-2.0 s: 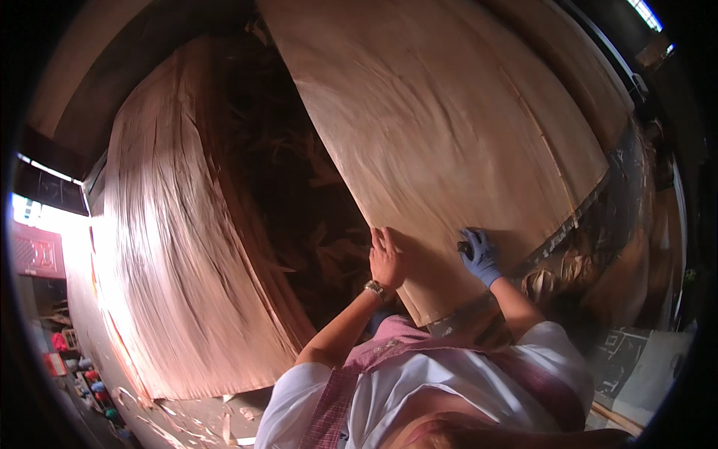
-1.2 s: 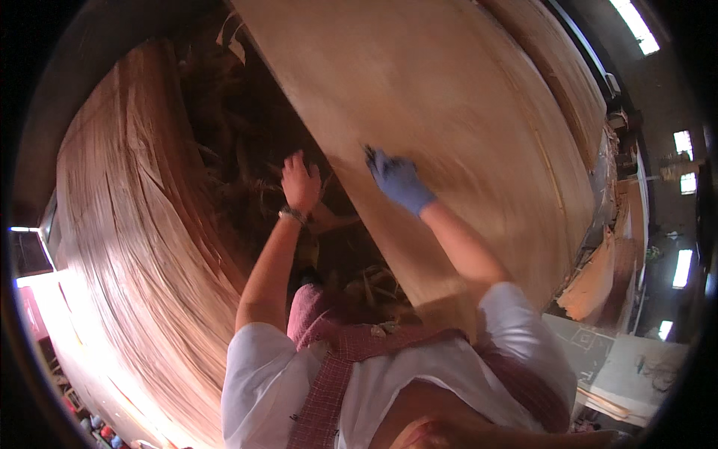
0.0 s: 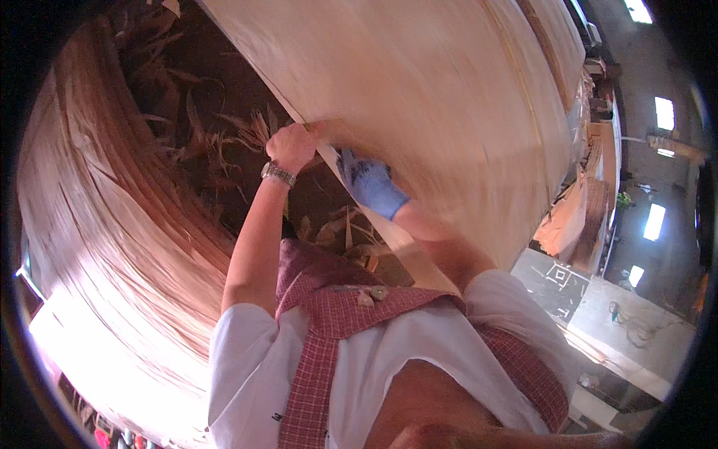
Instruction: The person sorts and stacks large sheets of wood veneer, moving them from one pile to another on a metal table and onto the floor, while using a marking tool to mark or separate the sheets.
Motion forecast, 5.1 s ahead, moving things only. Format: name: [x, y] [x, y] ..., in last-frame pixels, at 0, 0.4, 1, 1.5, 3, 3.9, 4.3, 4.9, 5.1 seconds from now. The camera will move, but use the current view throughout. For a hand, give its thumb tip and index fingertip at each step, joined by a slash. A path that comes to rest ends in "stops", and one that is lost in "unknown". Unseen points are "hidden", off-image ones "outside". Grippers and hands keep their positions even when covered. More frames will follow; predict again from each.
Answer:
small cutting knife: [338, 155] [407, 246] [433, 284] [448, 310] hidden hidden hidden hidden hidden
long bamboo stick: [516, 67] [516, 67] [516, 67] hidden [462, 94] [186, 304] [176, 324] [180, 367] [147, 377]
narrow veneer edge strip: [309, 132] [321, 167] [397, 246] [400, 268] [402, 364] [345, 437] hidden hidden hidden
left hand: [309, 118]/[289, 130] [330, 148]/[305, 157] [416, 243]/[390, 251] [408, 237]/[392, 249] [399, 379]/[395, 378] [358, 442]/[358, 440] outside/[324, 448] outside outside
right hand: [347, 174]/[350, 155] [408, 257]/[414, 243] [435, 295]/[439, 287] [452, 318]/[455, 308] [487, 262]/[488, 259] [282, 403]/[286, 402] [255, 421]/[256, 416] [220, 444]/[224, 440] [209, 448]/[212, 445]

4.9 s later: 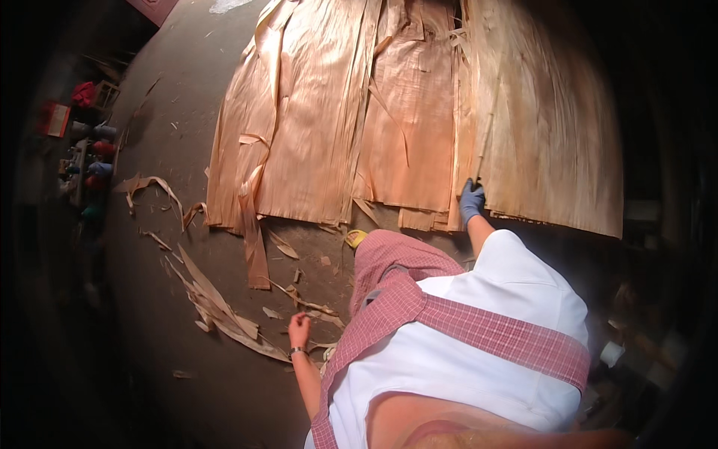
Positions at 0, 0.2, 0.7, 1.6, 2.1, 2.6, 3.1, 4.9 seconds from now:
long bamboo stick: [491, 118] [401, 69] [225, 116] [206, 133] [160, 178] [158, 194] [170, 180] [211, 172]
long curled veneer scrap: [254, 182] [254, 182] [254, 182] [254, 182] [254, 182] [254, 182] [254, 182] [284, 217]
large veneer sheet with hole: [241, 123] [241, 123] [241, 123] [241, 123] [241, 123] [241, 123] [175, 134] [221, 179]
left hand: [305, 318]/[303, 314] [277, 314]/[276, 310] [200, 251]/[202, 249] [186, 238]/[189, 236] [159, 248]/[162, 247] [153, 254]/[156, 252] [153, 257]/[156, 255] [255, 223]/[259, 219]
right hand: [468, 177]/[472, 184] [402, 167]/[409, 175] [270, 225]/[279, 225] [246, 271]/[254, 271] [222, 308]/[231, 307] [214, 308]/[224, 308] [223, 307]/[233, 309] [229, 221]/[231, 223]

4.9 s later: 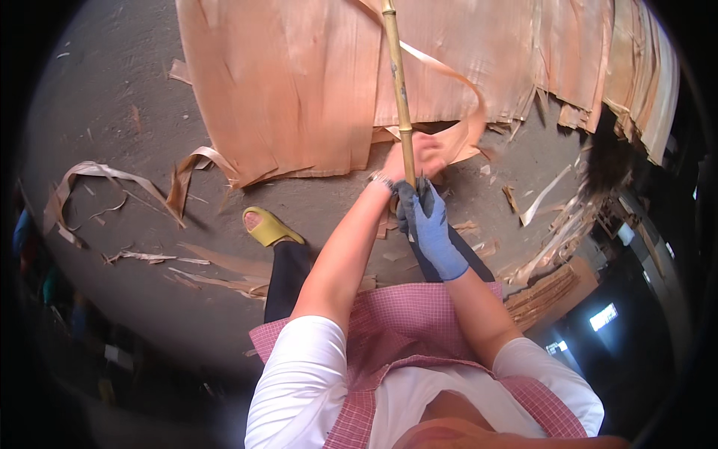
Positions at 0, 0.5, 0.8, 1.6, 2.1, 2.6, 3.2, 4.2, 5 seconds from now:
long bamboo stick: [395, 56] [378, 52] [396, 9] outside [504, 285] hidden hidden hidden hidden
long curled veneer scrap: [468, 126] [450, 132] [450, 132] [450, 132] [450, 132] [450, 132] [450, 132] hidden hidden
large veneer sheet with hole: [286, 62] [281, 62] [269, 29] hidden hidden hidden hidden [685, 207] [688, 186]
left hand: [437, 161]/[437, 145] [278, 131]/[269, 131] [207, 173]/[206, 175] [229, 332]/[192, 300] [475, 268]/[497, 219] [535, 273]/[549, 240] [577, 338]/[583, 314] [687, 222]/[681, 208] [691, 194]/[689, 192]
right hand: [404, 191]/[404, 192] [393, 184]/[388, 188] [399, 182]/[401, 179] [401, 263]/[403, 259] [430, 255]/[425, 245] [444, 276]/[435, 262] [501, 355]/[488, 360] [643, 267]/[641, 264] [662, 231]/[662, 229]

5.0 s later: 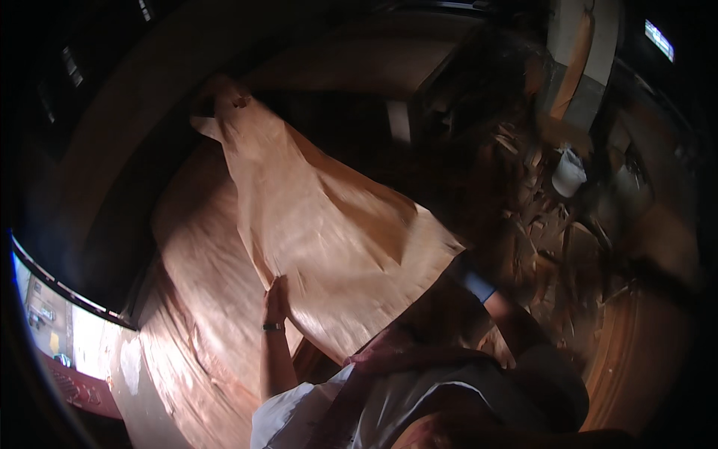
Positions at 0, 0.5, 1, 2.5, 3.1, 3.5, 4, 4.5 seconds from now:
small cutting knife: hidden hidden hidden hidden [460, 38] [432, 33] [386, 40] [388, 48]
long bamboo stick: hidden hidden hidden [413, 32] [438, 29] [410, 20] hidden hidden
large veneer sheet with hole: [314, 219] [368, 145] [366, 106] [381, 97] [380, 99] [370, 95] stops
left hand: [277, 275]/[284, 274] [349, 140]/[352, 140] [376, 83]/[377, 86] [418, 53]/[408, 50] [429, 58]/[419, 59] [428, 61]/[419, 63] [412, 60]/[413, 63] [411, 57]/[409, 57]
right hand: [442, 263]/[442, 260] [476, 134]/[474, 132] [461, 87]/[462, 86] [452, 48]/[454, 49] [460, 38]/[461, 38] [433, 33]/[432, 31] [388, 40]/[383, 40] [389, 49]/[382, 48]

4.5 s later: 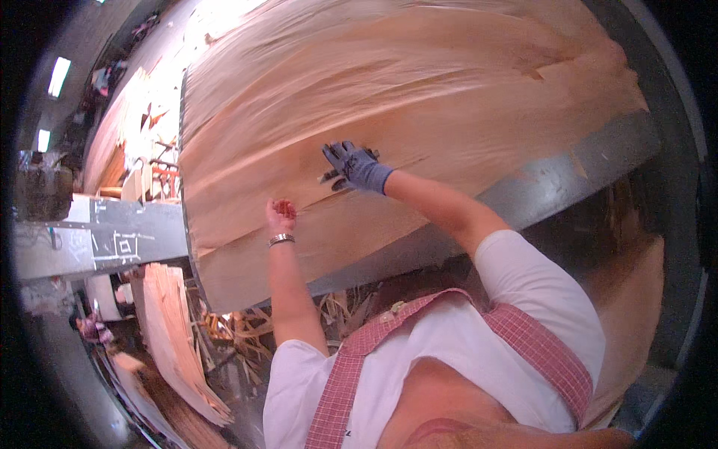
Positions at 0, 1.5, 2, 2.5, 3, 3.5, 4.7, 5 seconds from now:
small cutting knife: [330, 176] hidden hidden [697, 215] [605, 49] [640, 132] [685, 116] [652, 151]
large veneer sheet with hole: [409, 152] [605, 32] [692, 191] [575, 47] [430, 25] [525, 110] [545, 102] [540, 109]
left hand: [269, 196]/[278, 199] [562, 115]/[579, 125] [613, 66]/[630, 70] outside [237, 114]/[252, 86] [406, 142]/[385, 143] [429, 137]/[406, 143] [456, 131]/[437, 135]

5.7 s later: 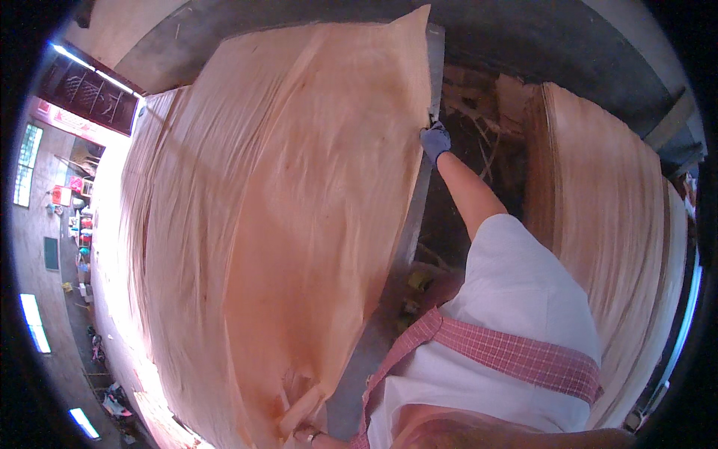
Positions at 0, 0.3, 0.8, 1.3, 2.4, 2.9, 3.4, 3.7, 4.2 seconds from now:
small cutting knife: [431, 121] [430, 118] [440, 111] [332, 247] [348, 237] [341, 248] [340, 247] [345, 250] [338, 246]
large veneer sheet with hole: [325, 213] [331, 212] [337, 208] [311, 305] [298, 376] [288, 417] [293, 370] [293, 391] [290, 419]
left hand: [277, 400]/[279, 395] [281, 402]/[283, 398] [280, 385]/[281, 381] [310, 423]/[306, 414] outside/[277, 440] outside [269, 439]/[268, 434] outside outside
right hand: [423, 129]/[429, 125] [424, 125]/[435, 123] [431, 117]/[441, 117] [338, 240]/[332, 225] [349, 243]/[338, 228] [343, 251]/[331, 235] [342, 255]/[328, 239] [345, 255]/[331, 239] [342, 254]/[327, 234]

